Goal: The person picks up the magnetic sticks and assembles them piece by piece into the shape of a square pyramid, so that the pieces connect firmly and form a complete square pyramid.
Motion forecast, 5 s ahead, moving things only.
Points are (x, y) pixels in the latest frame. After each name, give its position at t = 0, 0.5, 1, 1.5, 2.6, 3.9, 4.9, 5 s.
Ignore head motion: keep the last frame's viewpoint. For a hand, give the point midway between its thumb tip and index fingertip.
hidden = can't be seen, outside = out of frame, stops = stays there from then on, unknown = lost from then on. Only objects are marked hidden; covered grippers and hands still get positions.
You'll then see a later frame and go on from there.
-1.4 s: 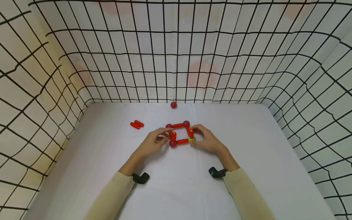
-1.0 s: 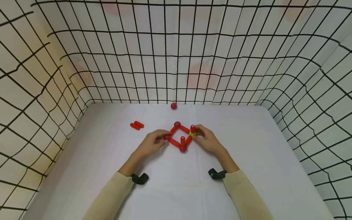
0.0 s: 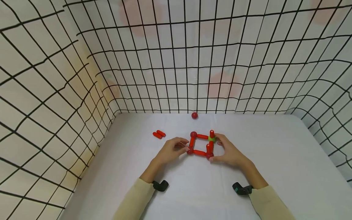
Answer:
red magnetic stick: (161, 133) (161, 133) (163, 135) (162, 136) (192, 143) (201, 149) (208, 146) (208, 146)
left hand: (190, 145) (165, 132) (165, 135) (166, 136) (195, 141) (190, 142) (187, 142) (180, 137)

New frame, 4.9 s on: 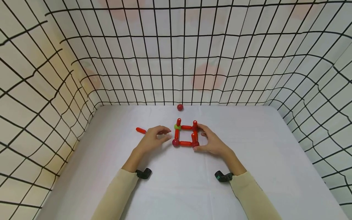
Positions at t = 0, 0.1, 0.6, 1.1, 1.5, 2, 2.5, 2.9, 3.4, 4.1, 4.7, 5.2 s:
red magnetic stick: (141, 130) (141, 130) (144, 131) (159, 128) (176, 134) (176, 135) (177, 136) (178, 136) (180, 134) stops
left hand: (173, 134) (166, 130) (148, 130) (163, 130) (179, 131) (180, 133) (180, 135) (180, 136) (182, 135) (183, 135) (181, 129) (183, 131)

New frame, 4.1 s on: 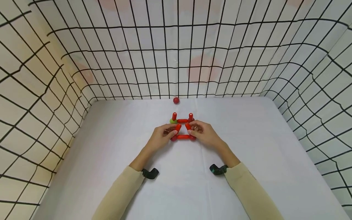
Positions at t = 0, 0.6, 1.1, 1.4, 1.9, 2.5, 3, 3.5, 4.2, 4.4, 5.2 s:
red magnetic ball: (176, 100) (176, 100) (176, 100) (176, 100) (176, 100) (176, 100) (176, 100) (176, 100) (176, 103) (172, 106) (180, 119)
left hand: (180, 129) (179, 124) (180, 125) (181, 125) (181, 126) (181, 127) (179, 121) (176, 107) (181, 105) (177, 107) (184, 119)

